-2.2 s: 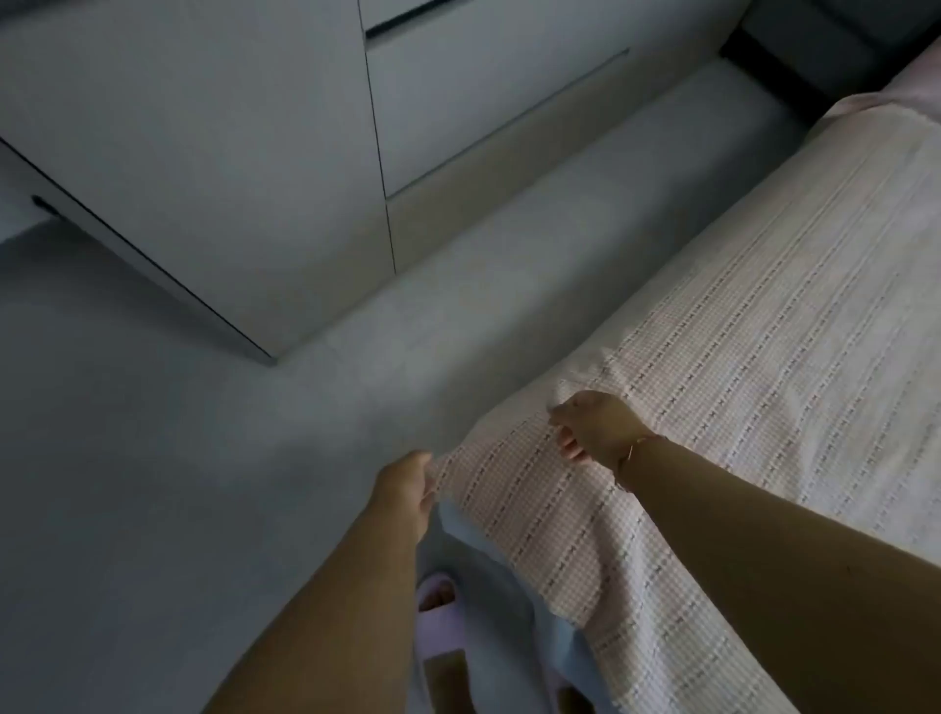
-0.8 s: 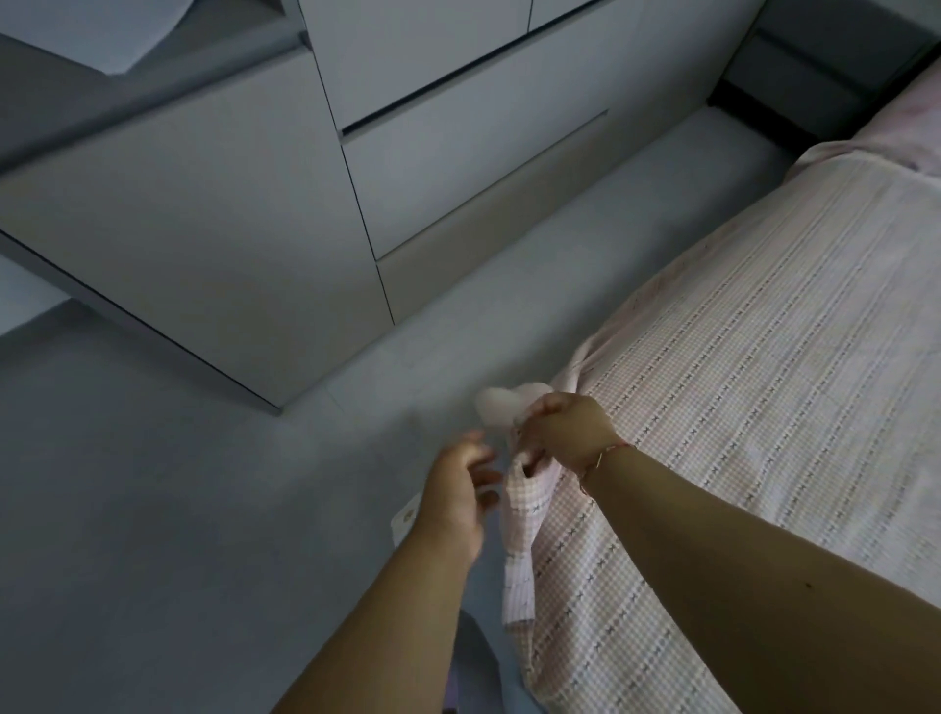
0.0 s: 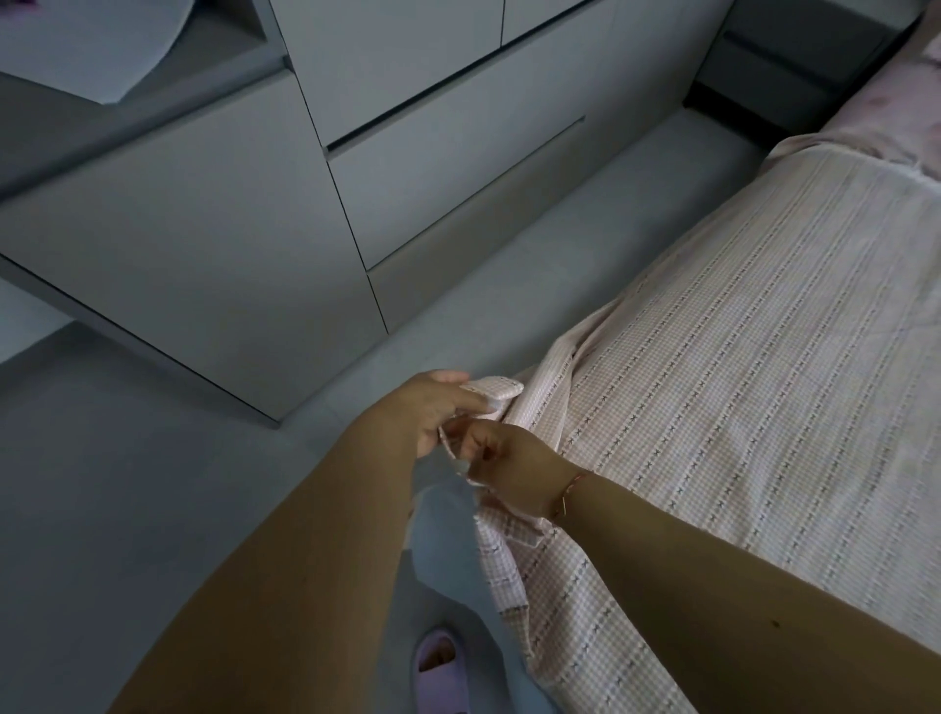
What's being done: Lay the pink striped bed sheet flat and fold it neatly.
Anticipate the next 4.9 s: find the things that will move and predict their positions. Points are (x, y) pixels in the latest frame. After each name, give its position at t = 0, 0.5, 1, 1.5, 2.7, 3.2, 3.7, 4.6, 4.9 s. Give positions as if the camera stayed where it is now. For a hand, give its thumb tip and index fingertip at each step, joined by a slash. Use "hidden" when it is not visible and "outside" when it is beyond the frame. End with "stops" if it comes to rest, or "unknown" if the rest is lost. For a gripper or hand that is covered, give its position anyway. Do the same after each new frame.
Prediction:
pink striped bed sheet: (757, 405) (778, 412) (866, 375) outside hidden hidden hidden hidden hidden
left hand: (490, 411)/(479, 387) (479, 354)/(478, 360) (474, 252)/(496, 282) (589, 316)/(614, 356) unknown
right hand: (458, 465)/(464, 467) (546, 381)/(539, 386) (600, 261)/(584, 266) (627, 272)/(608, 333) outside unknown

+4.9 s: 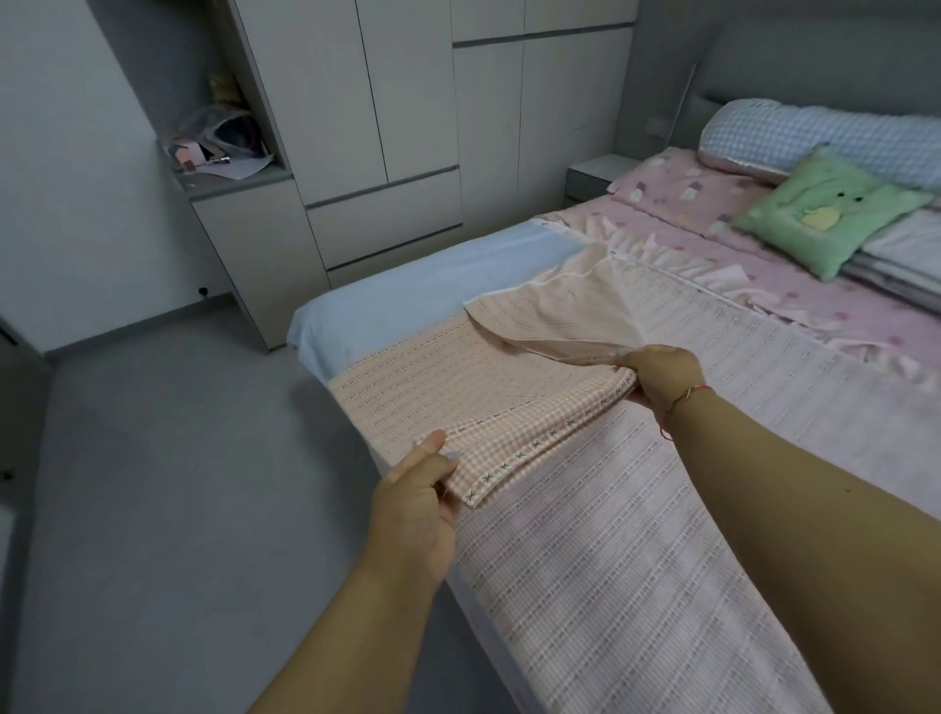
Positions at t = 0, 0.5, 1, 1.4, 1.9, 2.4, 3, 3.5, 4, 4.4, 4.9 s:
pink striped bed sheet: (625, 464) (763, 550) outside outside hidden outside outside outside outside outside (766, 570)
left hand: (459, 459)/(452, 438) (592, 604)/(568, 559) outside outside unknown
right hand: (617, 359)/(619, 355) (719, 422)/(713, 405) (867, 533)/(881, 553) outside unknown

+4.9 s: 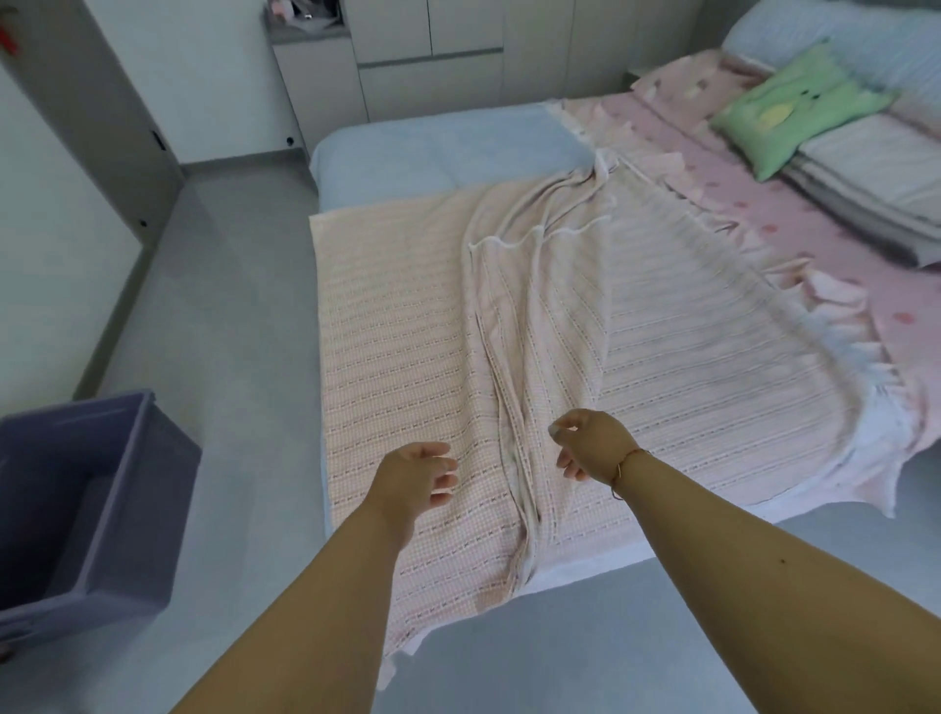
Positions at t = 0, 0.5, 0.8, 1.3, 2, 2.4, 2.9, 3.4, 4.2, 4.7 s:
pink striped bed sheet: (551, 361) (551, 361) (551, 361) (536, 338) (542, 320) (555, 305) (554, 308) (549, 307) (567, 291) (586, 289)
left hand: (444, 467)/(450, 451) (497, 384)/(500, 375) (505, 327)/(505, 320) (514, 338)/(491, 346) (590, 290)/(591, 292) (654, 254)/(665, 274) (617, 248)/(641, 270) (661, 270)/(624, 284) (734, 296)/(747, 272) (785, 302)/(779, 307)
right hand: (551, 426)/(549, 433) (587, 346)/(585, 363) (571, 287)/(571, 301) (567, 308)/(569, 319) (609, 269)/(607, 283) (644, 243)/(633, 268) (660, 246)/(649, 266) (680, 233)/(665, 264) (721, 243)/(730, 251) (753, 239)/(762, 272)

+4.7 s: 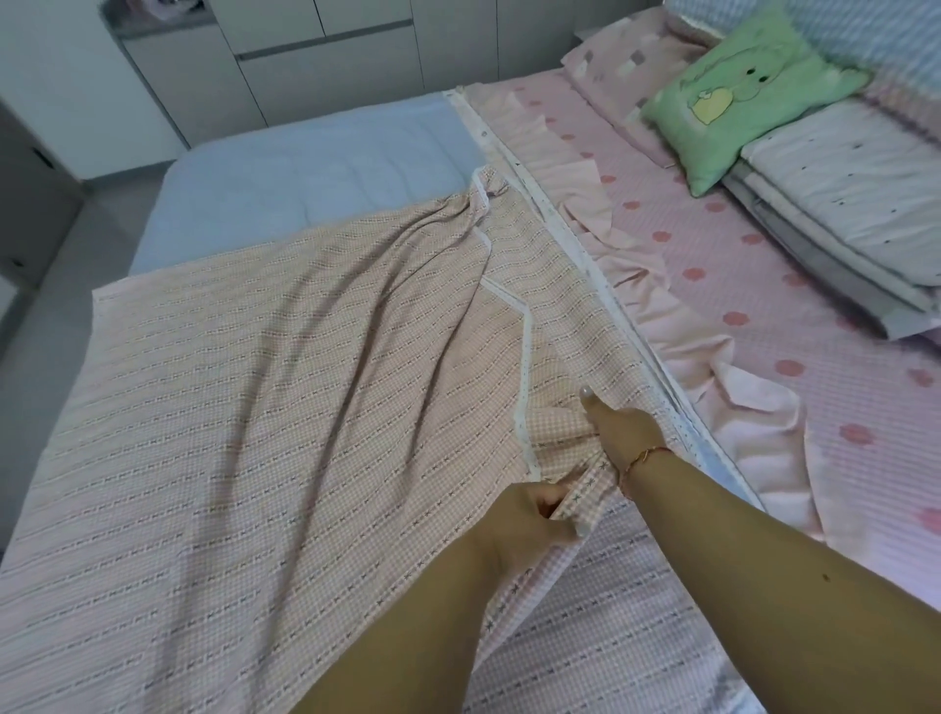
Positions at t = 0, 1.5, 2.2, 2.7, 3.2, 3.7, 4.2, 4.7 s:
pink striped bed sheet: (368, 434) (363, 512) (404, 442) (409, 418) (422, 432) (398, 458) stops
left hand: (594, 534)/(592, 531) outside (627, 581)/(641, 578) (612, 501)/(621, 500) (600, 527)/(611, 524) (543, 641)/(549, 636) outside outside
right hand: (579, 383)/(593, 437) outside (732, 510)/(742, 517) (670, 474)/(692, 467) (767, 490)/(784, 504) (645, 562)/(662, 548) (494, 652)/(512, 649) outside/(439, 690)

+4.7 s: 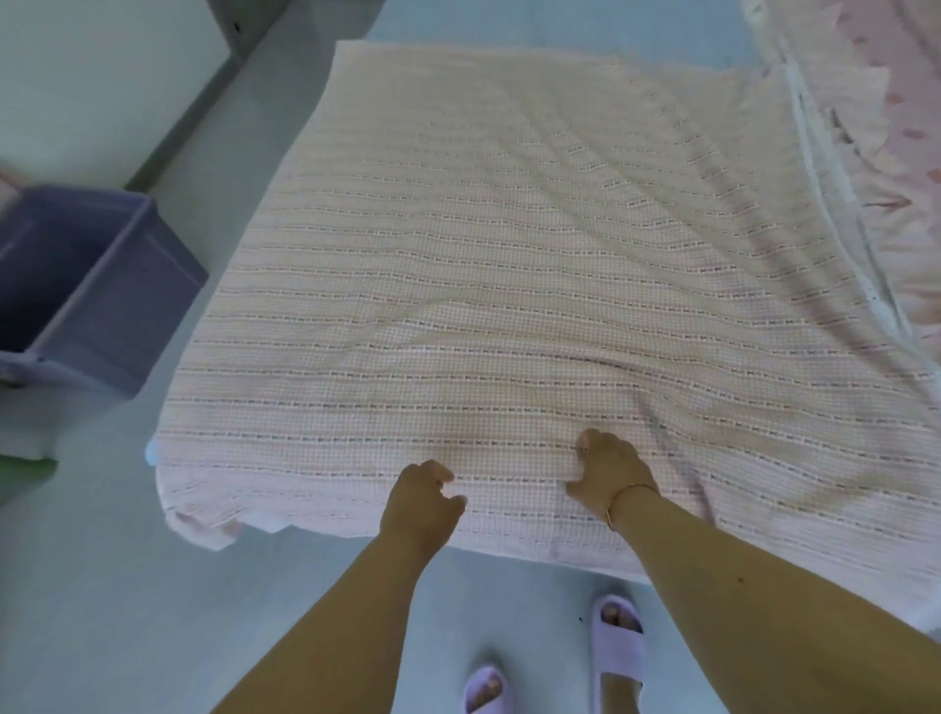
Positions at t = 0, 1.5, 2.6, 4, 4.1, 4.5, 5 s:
pink striped bed sheet: (551, 287) (538, 288) (554, 291) (484, 275) (486, 275) (483, 282) (478, 295)
left hand: (461, 491)/(450, 473) (564, 494)/(576, 460) (507, 477)/(506, 455) (183, 453)/(183, 449) (182, 453)/(184, 452) (151, 461)/(132, 474) (147, 494)/(143, 452)
right hand: (563, 478)/(581, 446) (647, 514)/(642, 516) (616, 479)/(612, 483) (289, 431)/(288, 442) (291, 429)/(290, 440) (330, 421)/(361, 405) (267, 457)/(275, 458)

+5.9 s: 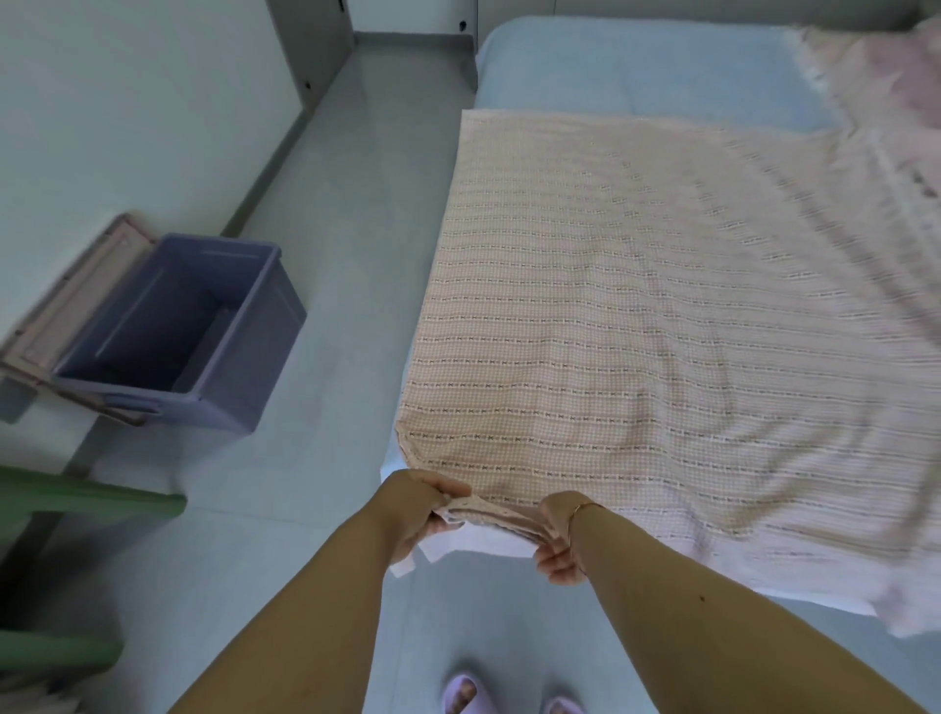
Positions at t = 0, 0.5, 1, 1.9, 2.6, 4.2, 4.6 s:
pink striped bed sheet: (684, 324) (692, 301) (630, 255) (585, 146) (563, 110) (581, 126) (606, 133)
left hand: (441, 509)/(470, 498) (441, 469)/(480, 432) (433, 311)/(388, 316) (424, 139)/(430, 153) (445, 75)/(442, 87) (466, 120)/(463, 132) (518, 117)/(525, 114)
right hand: (543, 514)/(542, 539) (586, 437)/(576, 461) (613, 343)/(597, 362) (644, 145)/(653, 167) (622, 30)/(628, 66) (587, 87)/(580, 102) (568, 107)/(570, 124)

